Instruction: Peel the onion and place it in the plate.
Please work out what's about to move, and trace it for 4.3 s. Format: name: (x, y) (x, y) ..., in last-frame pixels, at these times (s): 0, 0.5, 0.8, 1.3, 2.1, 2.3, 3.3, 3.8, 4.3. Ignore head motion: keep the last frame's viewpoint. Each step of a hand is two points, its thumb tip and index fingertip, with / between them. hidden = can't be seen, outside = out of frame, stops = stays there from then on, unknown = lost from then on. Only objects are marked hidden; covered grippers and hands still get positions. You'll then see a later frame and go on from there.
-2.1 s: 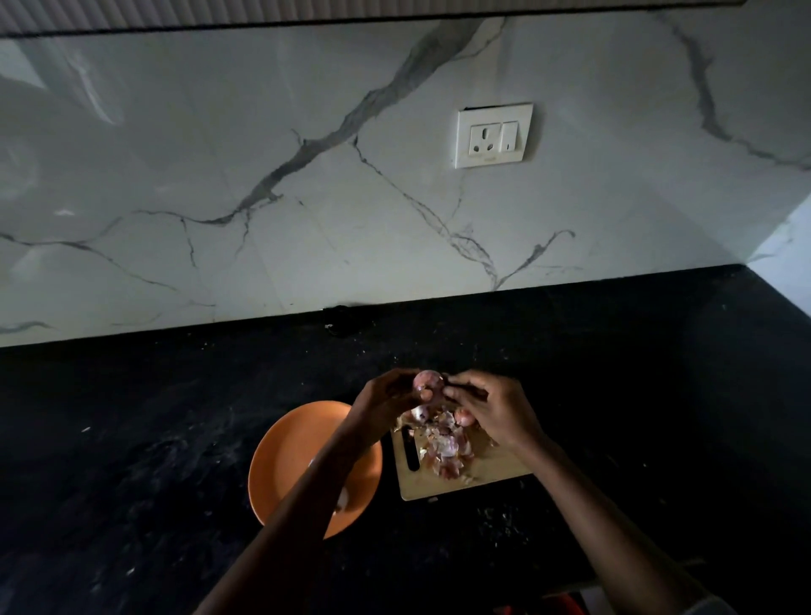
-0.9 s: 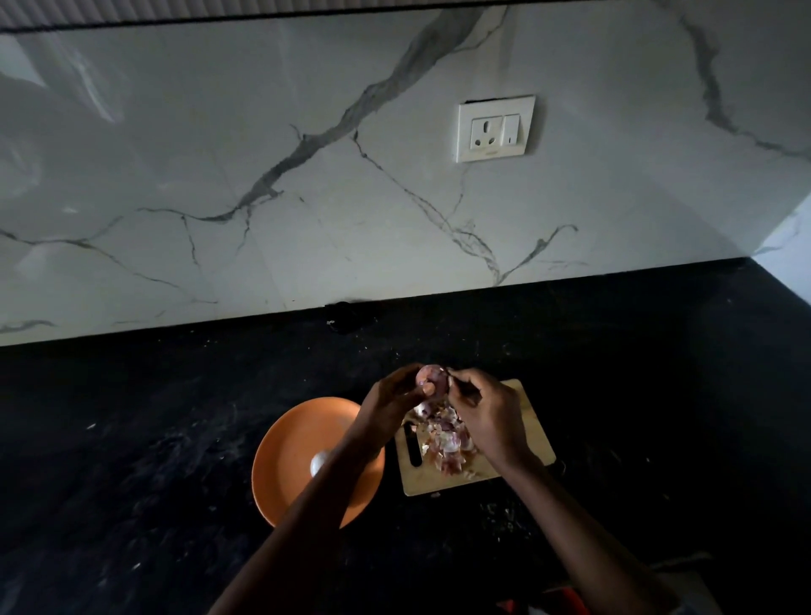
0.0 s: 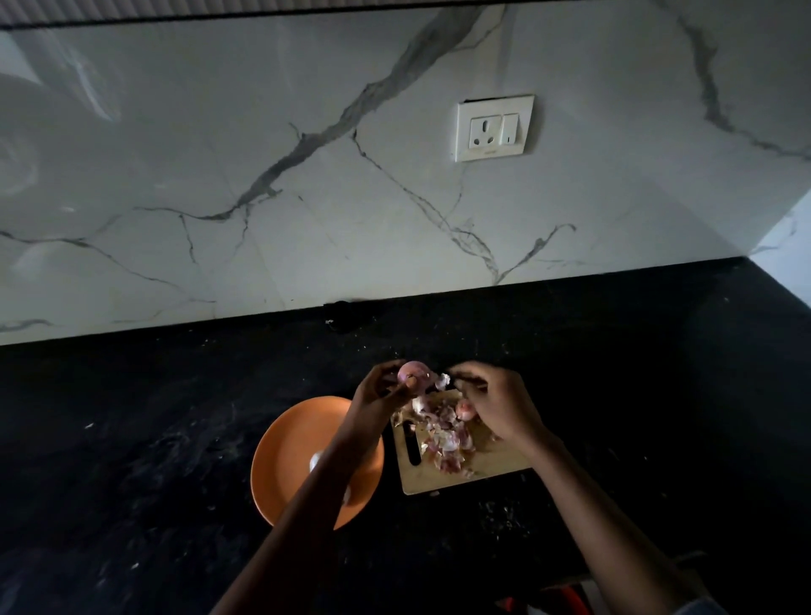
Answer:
left hand: (419, 382)/(413, 368) (415, 375)/(425, 369) (421, 376)/(427, 370) (415, 373)/(424, 364) (415, 378)/(417, 364) (419, 381)/(433, 367) (423, 380)/(427, 364) (427, 385)/(426, 365) (420, 392)/(415, 371)
right hand: (459, 382)/(453, 364) (437, 386)/(433, 365) (441, 393)/(438, 377) (446, 372)/(447, 365) (433, 386)/(430, 358) (439, 380)/(436, 358) (450, 371)/(447, 361) (444, 374)/(445, 368) (467, 392)/(465, 384)

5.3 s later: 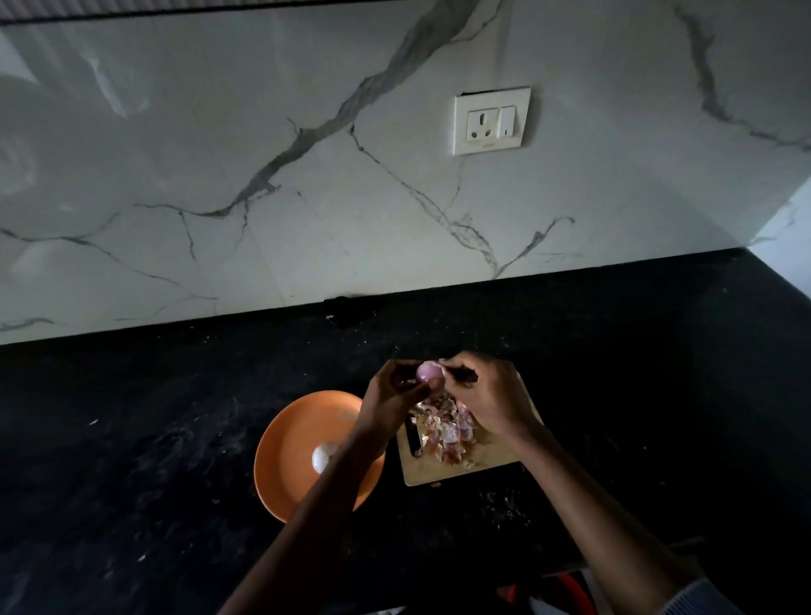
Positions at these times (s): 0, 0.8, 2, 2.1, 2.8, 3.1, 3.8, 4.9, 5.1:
left hand: (436, 385)/(425, 369) (422, 375)/(423, 358) (412, 361)/(417, 363) (415, 363)/(417, 365) (421, 367)/(425, 360) (423, 369)/(426, 364) (420, 371)/(425, 363) (422, 356)/(433, 363) (423, 356)/(429, 363)
right hand: (443, 379)/(445, 367) (454, 354)/(452, 347) (433, 369)/(432, 353) (434, 369)/(433, 353) (444, 376)/(445, 361) (457, 362)/(454, 352) (440, 366)/(437, 361) (434, 372)/(434, 356) (438, 369)/(439, 354)

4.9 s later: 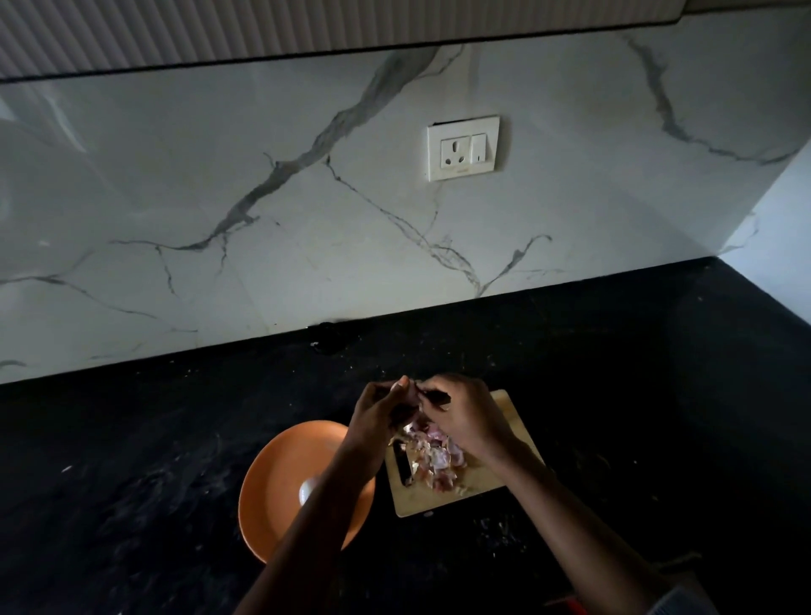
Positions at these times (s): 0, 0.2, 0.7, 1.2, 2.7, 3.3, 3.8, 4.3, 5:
left hand: (407, 383)/(418, 389) (408, 383)/(414, 389) (390, 382)/(404, 384) stops
right hand: (420, 398)/(419, 382) (424, 395)/(424, 380) (448, 388)/(447, 378) (422, 397)/(418, 384) (436, 376)/(433, 365) (422, 396)/(419, 384) (446, 398)/(445, 386) (419, 396)/(418, 389) (423, 396)/(418, 380)

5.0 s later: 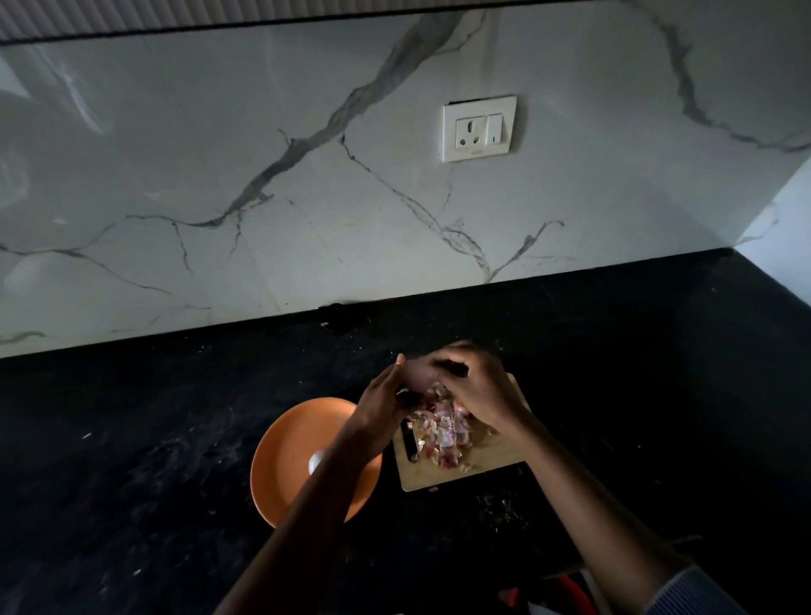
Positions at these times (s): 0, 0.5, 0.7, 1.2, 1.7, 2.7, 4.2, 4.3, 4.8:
left hand: (402, 362)/(429, 372) (394, 361)/(422, 375) (400, 362)/(418, 370) (411, 368)/(422, 369) (414, 367)/(419, 370) stops
right hand: (431, 374)/(426, 359) (454, 350)/(454, 352) (437, 368)/(437, 362) (435, 375)/(430, 360) (429, 384)/(429, 375) (448, 393)/(437, 359) (442, 349)/(439, 362) (421, 366)/(423, 361) (434, 361)/(421, 347)

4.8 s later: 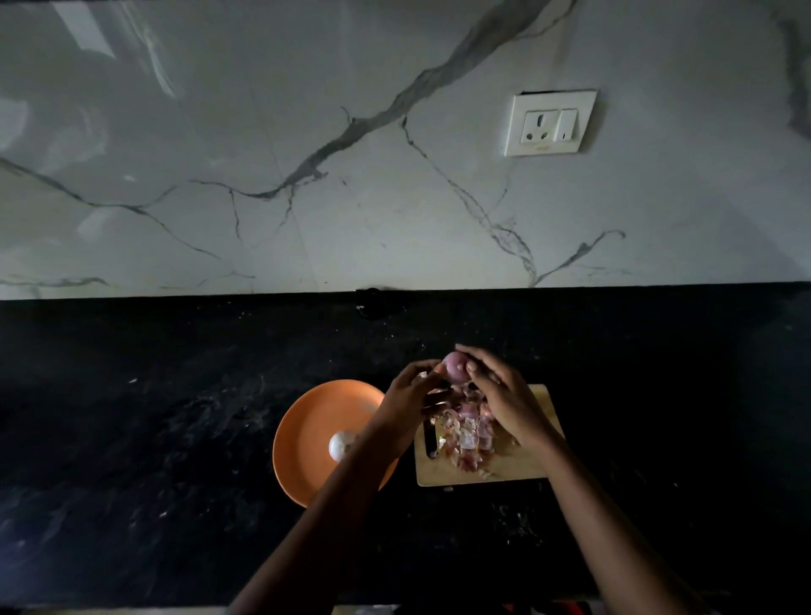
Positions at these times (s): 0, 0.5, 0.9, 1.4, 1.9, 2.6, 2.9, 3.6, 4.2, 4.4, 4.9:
small pink-purple onion: (457, 366) (365, 404) (369, 421) (368, 417) stops
small reddish-brown onion: hidden (510, 411) (510, 411) (510, 411) (492, 405) (464, 395) (465, 400) (462, 388) (455, 375) (460, 371) (463, 376)
left hand: (439, 370)/(446, 369) (322, 410)/(325, 414) (317, 433)/(316, 436) (370, 404)/(372, 399) (462, 418)/(470, 409) (458, 387)/(478, 389) (464, 390)/(480, 398) (456, 378)/(474, 395) (441, 369)/(462, 369) (462, 379)/(464, 369) (445, 365)/(466, 376)
right hand: (468, 361)/(457, 345) (357, 418)/(356, 397) (372, 428)/(363, 413) (393, 416)/(394, 385) (507, 426)/(497, 403) (466, 398)/(465, 381) (475, 402)/(479, 398) (477, 385)/(477, 376) (493, 367)/(485, 373) (470, 366)/(475, 358) (482, 358)/(479, 358)

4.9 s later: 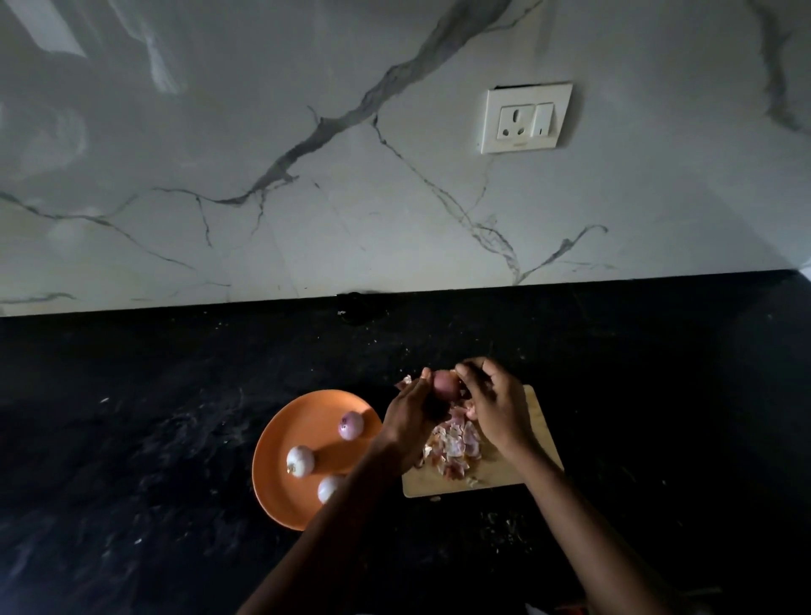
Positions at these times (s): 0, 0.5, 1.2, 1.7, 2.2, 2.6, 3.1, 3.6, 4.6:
small reddish-brown onion: (445, 384) (441, 368) (439, 380) (450, 369) (444, 364) (436, 363) (428, 363) (443, 345) (443, 357)
left hand: (427, 373)/(449, 383) (432, 374)/(438, 360) (426, 364)/(449, 385) (434, 363)/(449, 369) (431, 354)/(454, 362) (421, 355)/(445, 359) (420, 352)/(439, 371) (437, 343)/(441, 342) (427, 336)/(461, 359)
right hand: (463, 366)/(461, 365) (450, 368)/(455, 355) (450, 367)/(454, 371) (469, 346)/(469, 352) (458, 353)/(455, 360) (474, 369)/(474, 354) (439, 375)/(439, 359) (464, 344)/(466, 340) (452, 366)/(454, 351)

